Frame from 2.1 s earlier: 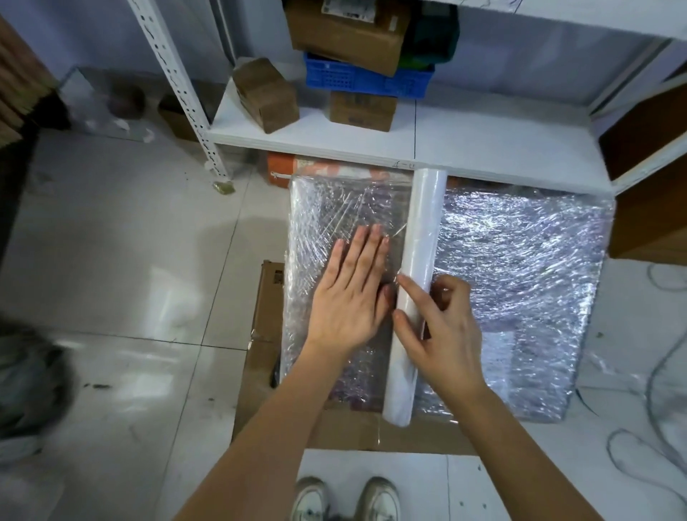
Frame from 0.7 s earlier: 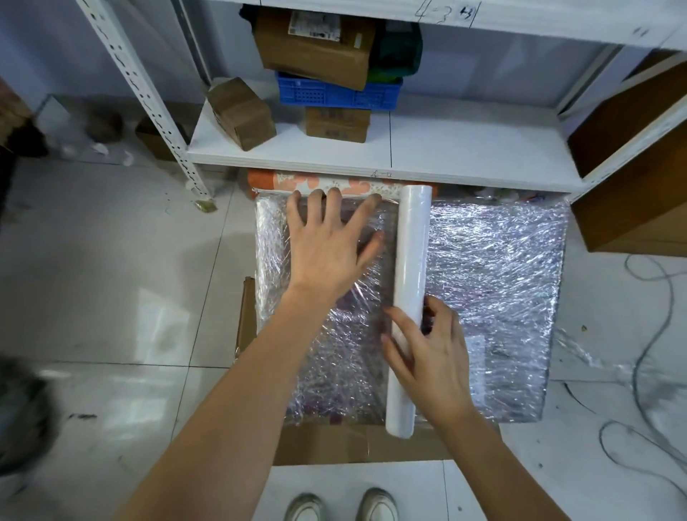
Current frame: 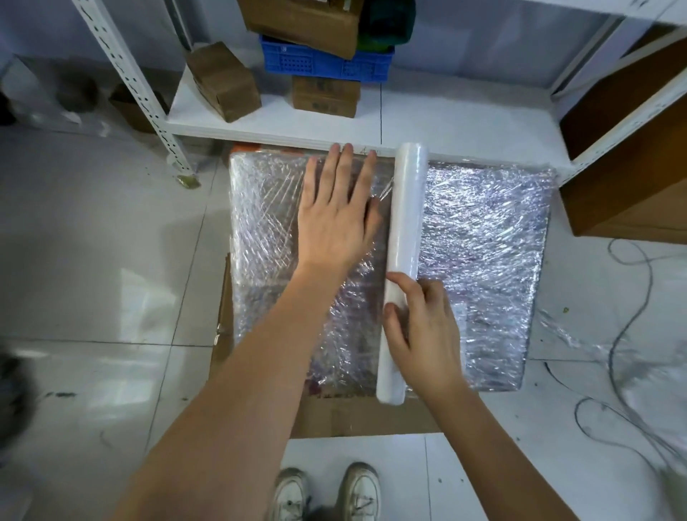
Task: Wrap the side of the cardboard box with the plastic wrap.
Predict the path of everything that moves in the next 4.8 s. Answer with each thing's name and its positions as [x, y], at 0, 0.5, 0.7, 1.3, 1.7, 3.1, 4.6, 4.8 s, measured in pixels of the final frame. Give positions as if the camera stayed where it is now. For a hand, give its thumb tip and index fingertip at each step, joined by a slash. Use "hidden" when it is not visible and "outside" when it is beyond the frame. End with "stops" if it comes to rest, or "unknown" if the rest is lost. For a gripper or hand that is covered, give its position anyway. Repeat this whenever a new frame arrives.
roll of clear plastic wrap: [401, 273] [409, 265] [413, 263] [416, 266] [415, 262] [443, 267] [479, 262] [481, 261]
left hand: [373, 196]/[364, 155] [361, 222]/[345, 175] [374, 269]/[365, 229] [384, 321]/[375, 274] [324, 319]/[305, 278] [405, 308]/[389, 283] [436, 305]/[419, 268] [424, 269]/[415, 221]
right hand: [392, 302]/[392, 274] [394, 252]/[415, 258] [402, 256]/[416, 259] [405, 257]/[420, 261] [404, 255]/[418, 263] [420, 296]/[441, 252] [473, 305]/[468, 273] [476, 303]/[470, 275]

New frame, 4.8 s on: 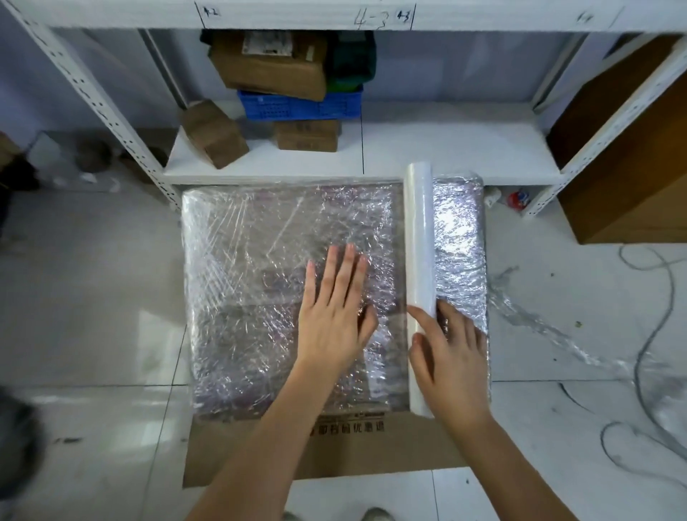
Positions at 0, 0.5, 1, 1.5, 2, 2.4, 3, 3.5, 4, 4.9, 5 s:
roll of clear plastic wrap: [422, 288] [424, 304] [427, 301] [430, 311] [432, 312] [436, 322] [448, 319] [460, 318] [470, 316] [484, 302] [485, 302]
left hand: [371, 299]/[356, 253] [371, 313]/[361, 264] [326, 245]/[289, 208] [386, 234]/[362, 205] [333, 215]/[328, 195] [307, 198]/[281, 183] [411, 228]/[400, 203] [414, 230]/[402, 201] [440, 237]/[426, 215] [411, 281]/[407, 235] [426, 286]/[420, 239]
right hand: [419, 332]/[413, 303] [397, 270]/[450, 241] [410, 267]/[446, 240] [415, 279]/[449, 250] [417, 282]/[449, 257] [421, 293]/[453, 270] [434, 295]/[475, 246] [437, 271]/[510, 218] [453, 265]/[490, 221] [470, 253]/[501, 219] [472, 251]/[500, 216]

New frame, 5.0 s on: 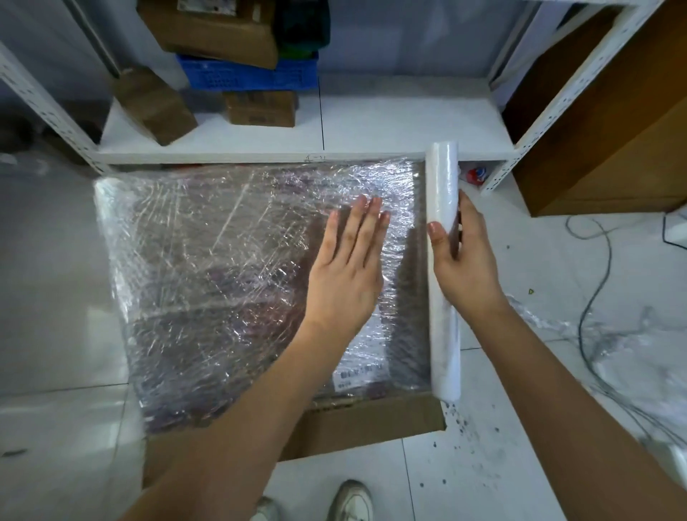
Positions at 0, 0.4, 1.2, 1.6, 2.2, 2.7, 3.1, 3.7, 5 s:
roll of clear plastic wrap: [444, 271] [441, 269] [438, 251] [439, 256] [443, 261] [441, 257] [454, 260] [456, 248] [459, 248]
large plastic-wrapped cardboard box: [279, 290] [279, 290] [279, 290] [279, 290] [279, 290] [279, 290] [279, 290] [315, 270] [310, 238]
left hand: [385, 258]/[378, 208] [413, 289]/[407, 238] [324, 330]/[322, 288] [353, 379]/[371, 338] [356, 391]/[402, 371] [407, 346]/[395, 292] [413, 352]/[398, 296] [434, 317]/[418, 273] [448, 208]/[433, 164]
right hand: [431, 219]/[457, 183] [425, 220]/[453, 189] [420, 205]/[449, 178] [422, 213]/[451, 183] [420, 234]/[457, 190] [415, 233]/[454, 186] [442, 257]/[458, 233] [447, 242]/[450, 226] [458, 245]/[451, 243]

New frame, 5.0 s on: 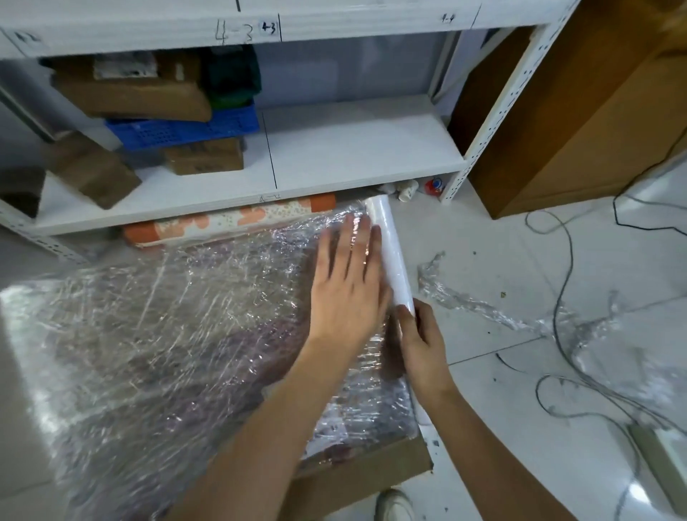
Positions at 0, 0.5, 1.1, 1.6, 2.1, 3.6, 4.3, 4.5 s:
roll of clear plastic wrap: [404, 306] [403, 306] [399, 306] [392, 300] [392, 303] [429, 304] [468, 269] [458, 301]
large plastic-wrapped cardboard box: [220, 365] [239, 364] [244, 359] [240, 355] [237, 358] [270, 356] [318, 357] [337, 378]
left hand: [383, 273]/[363, 228] [343, 232]/[324, 213] [279, 202]/[261, 190] [395, 268]/[368, 225] [395, 338]/[345, 306] [418, 321]/[336, 317] [452, 307]/[343, 322] [452, 356]/[325, 351]
right hand: [402, 305]/[396, 301] [396, 309]/[395, 306] [395, 301]/[387, 317] [394, 296]/[382, 304] [401, 297]/[388, 284] [418, 288]/[423, 285] [449, 257]/[454, 242] [431, 291]/[444, 264]

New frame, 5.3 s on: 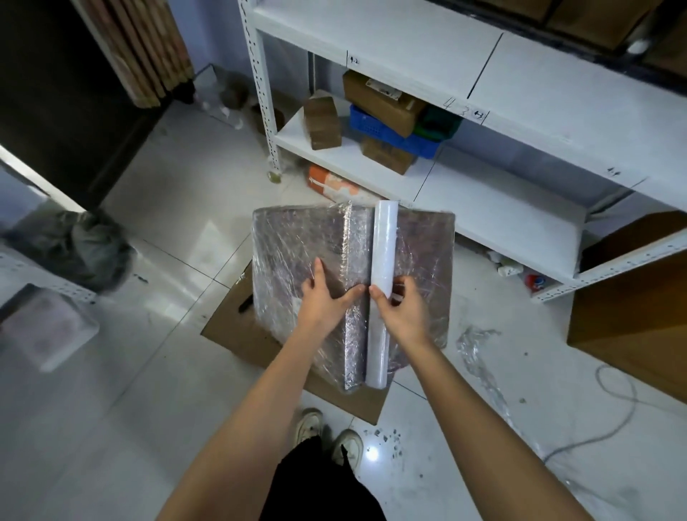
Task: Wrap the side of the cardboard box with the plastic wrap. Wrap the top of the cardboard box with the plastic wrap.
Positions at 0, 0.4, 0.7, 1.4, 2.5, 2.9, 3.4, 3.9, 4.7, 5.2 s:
roll of clear plastic wrap: [381, 293] [365, 285] [363, 283] [338, 299] [314, 316] [319, 307] [320, 304] [319, 299] [325, 292] [328, 290]
large plastic-wrapped cardboard box: [350, 292] [337, 284] [350, 277] [363, 284] [340, 300] [332, 288] stops
left hand: [364, 285]/[315, 256] [342, 271]/[299, 257] [341, 278]/[301, 264] [308, 308]/[280, 296] [284, 322]/[253, 306] [270, 315]/[233, 277] [288, 266]/[265, 231] [268, 259]/[236, 241] [269, 257]/[221, 236] [303, 314]/[278, 290]
right hand: [370, 285]/[387, 283] [356, 277]/[367, 283] [353, 274]/[365, 273] [332, 292]/[345, 281] [296, 320]/[321, 293] [307, 312]/[325, 302] [312, 307]/[318, 301] [316, 299]/[326, 277] [310, 278]/[293, 248] [314, 278]/[298, 248]

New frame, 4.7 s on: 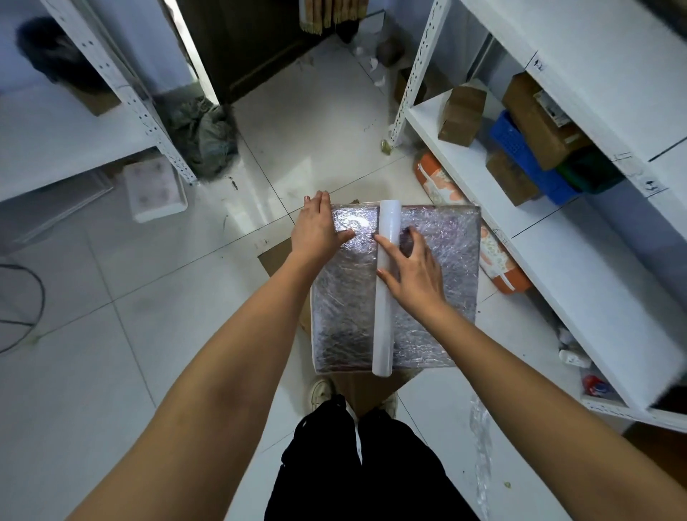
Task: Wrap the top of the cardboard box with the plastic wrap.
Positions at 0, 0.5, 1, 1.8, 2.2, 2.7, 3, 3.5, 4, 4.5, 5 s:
roll of clear plastic wrap: [386, 288] [389, 288] [388, 284] [390, 280] [393, 280] [395, 287] [395, 289] [405, 293] [410, 289] [422, 293] [427, 296]
left hand: [353, 229]/[322, 188] [355, 296]/[345, 263] [355, 289]/[345, 258] [355, 321]/[352, 291] [370, 341]/[367, 309] [375, 320]/[371, 293] [378, 311]/[372, 281] [384, 308]/[382, 281] [379, 305]/[382, 278] [405, 277]/[397, 246] [404, 269]/[400, 236]
right hand: [380, 268]/[379, 232] [383, 269]/[383, 234] [371, 285]/[384, 237] [375, 283]/[392, 232] [380, 283]/[397, 230] [381, 287]/[398, 234] [381, 290]/[398, 236] [401, 295]/[399, 256] [400, 289]/[403, 262] [407, 308]/[415, 284] [412, 280]/[434, 284]

